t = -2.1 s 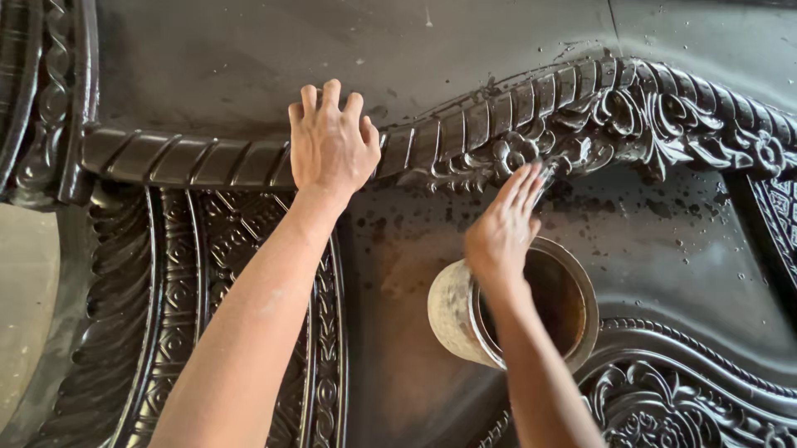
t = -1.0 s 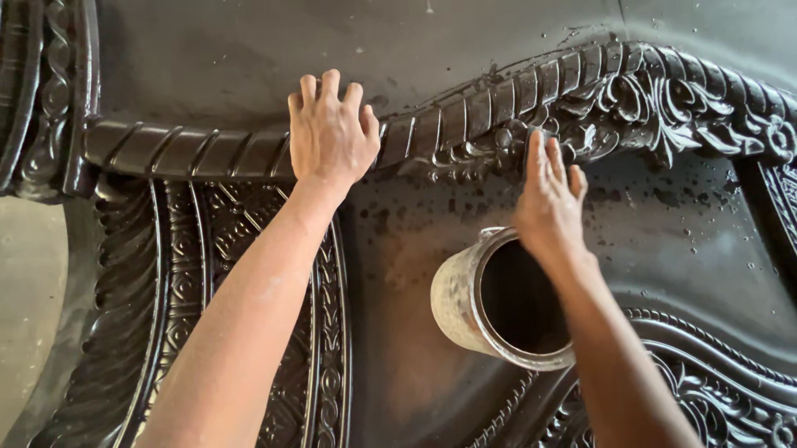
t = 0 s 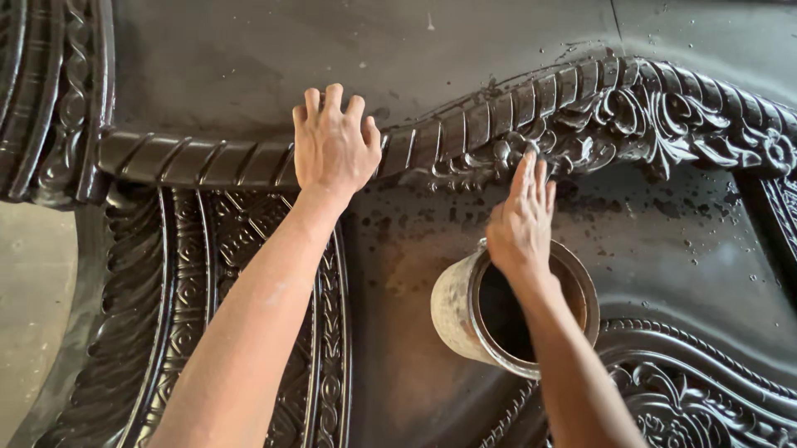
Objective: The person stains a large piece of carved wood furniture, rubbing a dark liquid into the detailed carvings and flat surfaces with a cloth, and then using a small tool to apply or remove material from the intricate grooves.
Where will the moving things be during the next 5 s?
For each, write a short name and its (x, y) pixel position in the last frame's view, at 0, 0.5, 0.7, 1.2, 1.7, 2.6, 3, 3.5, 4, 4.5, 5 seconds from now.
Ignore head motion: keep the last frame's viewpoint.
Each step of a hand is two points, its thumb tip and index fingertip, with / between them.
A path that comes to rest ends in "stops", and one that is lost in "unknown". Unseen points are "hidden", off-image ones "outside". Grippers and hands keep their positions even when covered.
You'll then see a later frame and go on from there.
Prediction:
small folded dark sandpaper: (529, 151) (509, 156) (498, 165) (499, 135) (508, 132) (529, 125) hidden hidden hidden (523, 140) (519, 137)
left hand: (369, 122)/(354, 115) (368, 123)/(354, 113) (365, 123)/(352, 113) (359, 120)/(347, 112) (357, 124)/(345, 110) (347, 124)/(341, 115) (349, 127)/(341, 116) (351, 128)/(344, 115) (357, 129)/(347, 120) (364, 117)/(350, 109) (367, 117)/(355, 106)
right hand: (509, 209)/(534, 152) (499, 201)/(504, 149) (495, 203)/(505, 147) (474, 159)/(477, 148) (569, 185)/(528, 171) (550, 146)/(537, 92) (553, 198)/(525, 150) (493, 199)/(473, 154) (522, 172)/(506, 148) (535, 154)/(524, 127) (504, 166)/(504, 153)

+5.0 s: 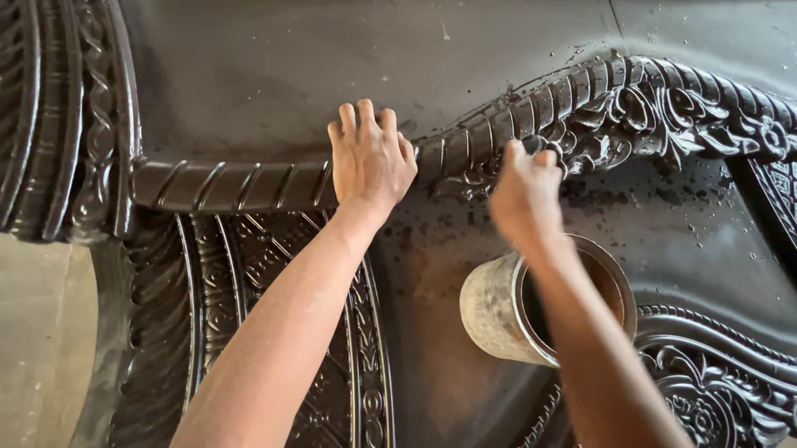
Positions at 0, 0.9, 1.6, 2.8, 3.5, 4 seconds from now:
small folded dark sandpaper: (530, 147) (498, 197) (481, 179) (467, 191) (475, 179) hidden
right hand: (519, 174)/(516, 162) (482, 212)/(491, 168) (489, 190)/(486, 168) (475, 226)/(469, 185) (494, 214)/(483, 176) (455, 224)/(423, 184)

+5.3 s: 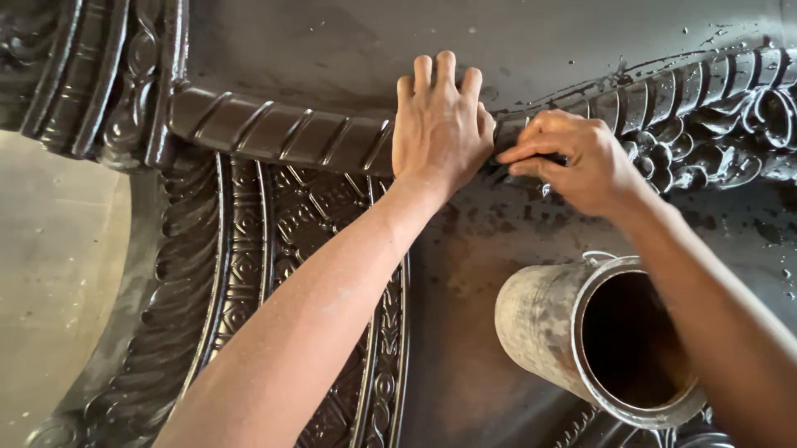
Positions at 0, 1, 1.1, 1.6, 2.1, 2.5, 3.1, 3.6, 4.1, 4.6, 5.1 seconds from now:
small folded dark sandpaper: (526, 163) (574, 169) (544, 165) (554, 157) (558, 172) (557, 173) (549, 215) (567, 208) (567, 205) (571, 226) (598, 185)
right hand: (512, 171)/(507, 154) (597, 188)/(545, 179) (590, 194)/(529, 181) (598, 205)/(535, 180) (553, 178)/(574, 129) (546, 186)/(578, 143) (530, 224)/(566, 186) (550, 204)/(594, 175) (557, 217)/(591, 178) (558, 239)/(584, 198) (590, 184)/(617, 166)

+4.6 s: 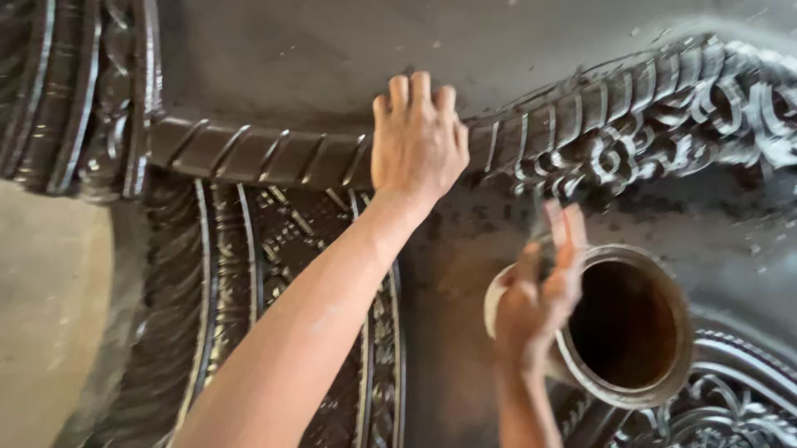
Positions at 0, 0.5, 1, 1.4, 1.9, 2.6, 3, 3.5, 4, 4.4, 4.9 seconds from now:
small folded dark sandpaper: (543, 234) (569, 194) (557, 195) (560, 187) (563, 174) (590, 208) (554, 179) (578, 187) (584, 205) (595, 213) (572, 218)
left hand: (456, 117)/(437, 99) (453, 115)/(438, 102) (455, 115)/(438, 103) (454, 115)/(441, 106) (456, 115)/(444, 106) (451, 112)/(438, 103) (456, 117)/(441, 107) (463, 121)/(449, 112) stops
right hand: (532, 246)/(554, 207) (561, 193)/(586, 175) (552, 201)/(583, 173) (554, 208)/(591, 180) (592, 212)/(601, 163) (600, 232)/(617, 187) (561, 196)/(578, 146) (574, 206)/(595, 166) (578, 224)/(599, 192) (595, 225)/(612, 190) (576, 234)/(571, 181)

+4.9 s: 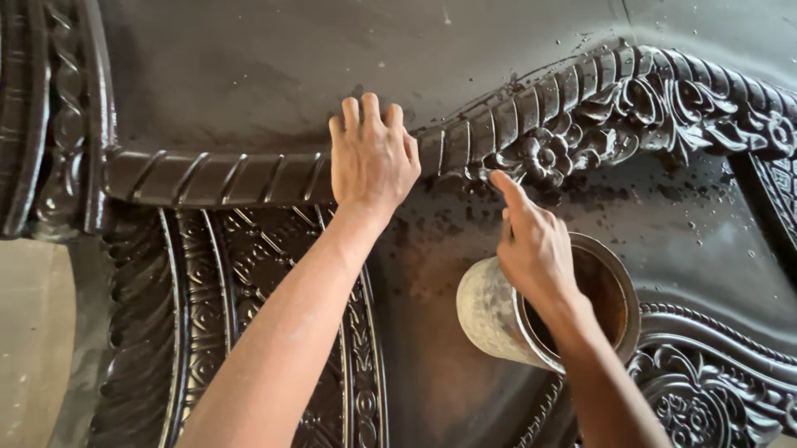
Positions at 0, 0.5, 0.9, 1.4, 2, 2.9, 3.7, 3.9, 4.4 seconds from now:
open metal can: (548, 305) (548, 305) (548, 305) (548, 305) (548, 305) (548, 305) (548, 305) (522, 325) (513, 418)
small folded dark sandpaper: (503, 205) (520, 189) (532, 177) (549, 161) hidden hidden (543, 315) hidden hidden
left hand: (401, 131)/(388, 126) (402, 132)/(390, 126) (402, 127)/(390, 121) (401, 128)/(388, 121) (403, 125)/(390, 117) (403, 125)/(390, 118) (500, 298)/(504, 262) (512, 329)/(488, 268) (483, 426)/(514, 379)
right hand: (509, 219)/(497, 173) (531, 204)/(501, 151) (575, 149)/(511, 128) (570, 184)/(529, 144) (608, 208)/(563, 155) (592, 170)/(619, 133) (561, 320)/(552, 292) (526, 329)/(518, 319) (485, 376)/(464, 353)

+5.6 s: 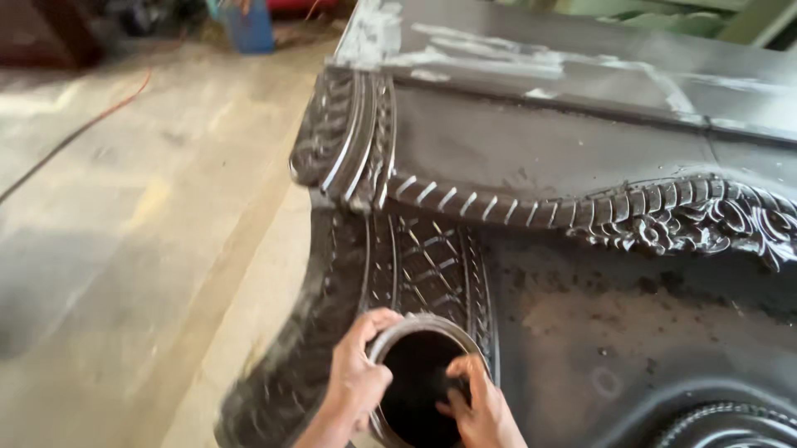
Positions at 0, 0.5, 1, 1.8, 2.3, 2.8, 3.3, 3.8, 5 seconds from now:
open metal can: (426, 381) (387, 323) (376, 291) (364, 195) (380, 158) stops
small folded dark sandpaper: (456, 386) (430, 361) (408, 340) (357, 251) (381, 147) (402, 58) (392, 47) (389, 43) (386, 35)
left hand: (380, 377)/(397, 320) (363, 287)/(398, 254) (364, 250)/(403, 228) (346, 166)/(390, 150) (375, 36)/(392, 29) (361, 25)/(368, 25) (377, 26)/(379, 30) (387, 26)/(395, 18) (393, 29)/(409, 12)
right hand: (452, 393)/(448, 371) (372, 343)/(361, 321) (392, 346)/(413, 327) (352, 260)/(359, 258) (356, 191)/(365, 189) (391, 63)/(400, 61) (388, 46)/(396, 45) (387, 43)/(392, 45) (383, 35)/(388, 35)

